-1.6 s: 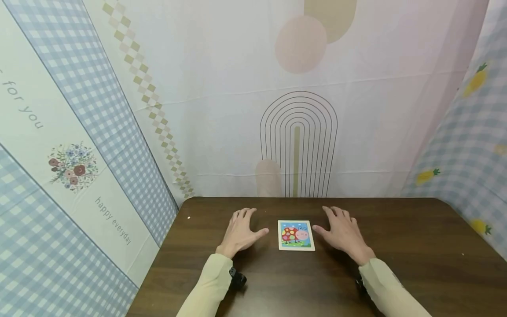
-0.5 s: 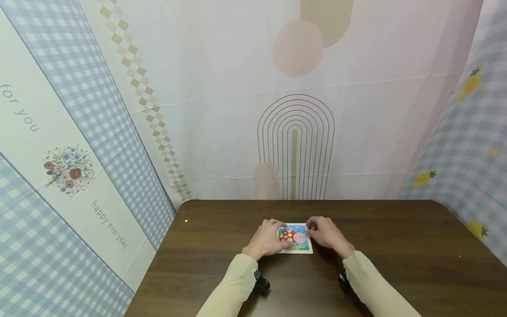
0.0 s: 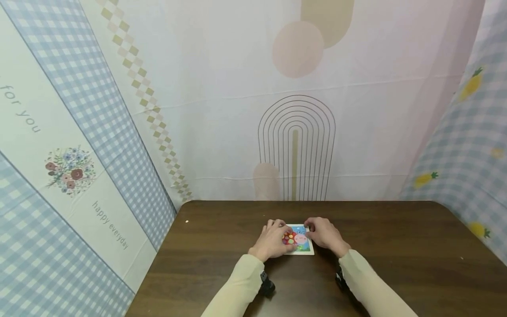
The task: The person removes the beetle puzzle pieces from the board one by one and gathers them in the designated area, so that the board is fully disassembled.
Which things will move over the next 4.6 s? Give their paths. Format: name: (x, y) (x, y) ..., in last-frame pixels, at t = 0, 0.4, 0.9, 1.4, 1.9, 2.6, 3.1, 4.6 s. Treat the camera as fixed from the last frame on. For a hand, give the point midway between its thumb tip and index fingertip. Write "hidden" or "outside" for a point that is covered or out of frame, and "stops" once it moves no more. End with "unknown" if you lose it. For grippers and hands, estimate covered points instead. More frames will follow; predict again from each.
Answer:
blue corner puzzle piece: (302, 230) (302, 230) (301, 228) (301, 230) (301, 229) (303, 228) (312, 226) (358, 229)
left hand: (295, 240) (297, 239) (298, 238) (297, 241) (297, 241) (297, 240) (295, 236) (283, 237)
right hand: (307, 230) (306, 229) (307, 229) (305, 232) (305, 231) (307, 230) (316, 229) (363, 229)

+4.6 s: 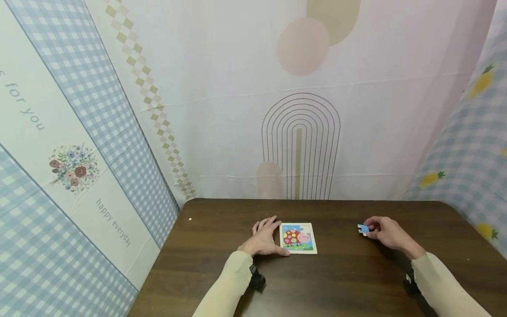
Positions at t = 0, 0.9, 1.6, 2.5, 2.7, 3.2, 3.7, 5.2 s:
left hand: (287, 236) (285, 239) (286, 237) (293, 237) (295, 236) (297, 237) stops
right hand: (368, 229) (368, 233) (322, 236) (309, 240) (309, 240) (309, 239) (310, 240) (314, 237)

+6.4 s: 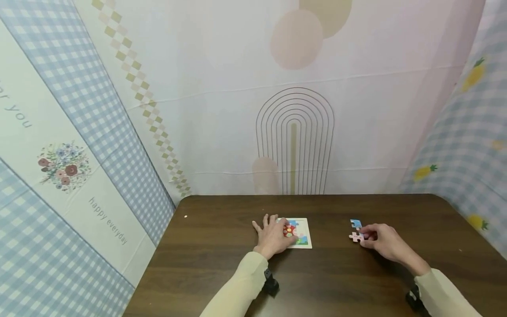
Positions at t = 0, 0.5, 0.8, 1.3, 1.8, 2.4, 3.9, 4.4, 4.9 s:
blue and green corner puzzle piece: (303, 240) (303, 240) (303, 240) (303, 240) (303, 240) (303, 240) (303, 239) (304, 239) (317, 240)
right hand: (361, 237) (366, 238) (364, 237) (364, 237) (347, 233) (307, 241) (307, 240) (308, 240) (320, 244)

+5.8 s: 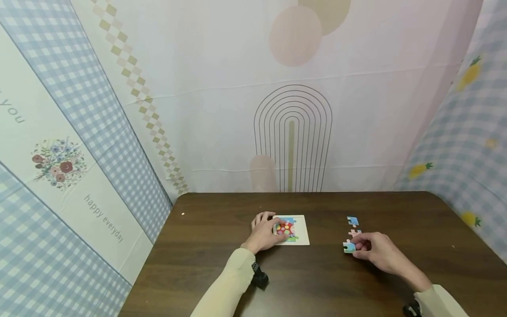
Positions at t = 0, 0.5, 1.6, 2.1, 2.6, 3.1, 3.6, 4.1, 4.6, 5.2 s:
blue and green corner puzzle piece: (349, 247) (363, 248) stops
right hand: (353, 249) (366, 248) (367, 250) (355, 242) (316, 231) (297, 222) stops

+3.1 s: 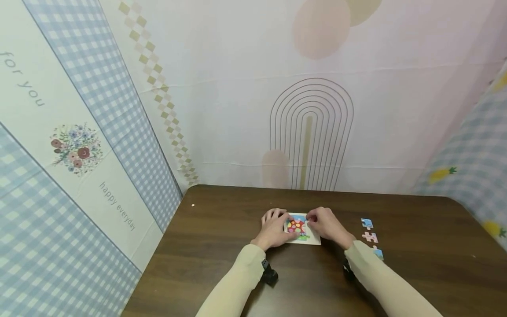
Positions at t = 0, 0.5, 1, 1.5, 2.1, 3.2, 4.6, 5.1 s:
right hand: (309, 221) (309, 220) (309, 218) (308, 219) (306, 218) (306, 217) (299, 217) (304, 211)

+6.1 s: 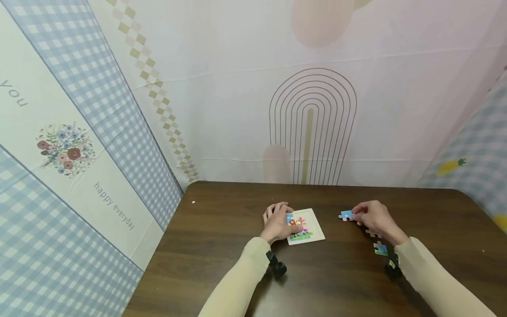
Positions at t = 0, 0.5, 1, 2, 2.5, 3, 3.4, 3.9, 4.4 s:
right hand: (354, 215) (358, 216) (358, 215) (357, 216) (357, 217) (359, 214) (343, 216) (308, 227) (305, 227)

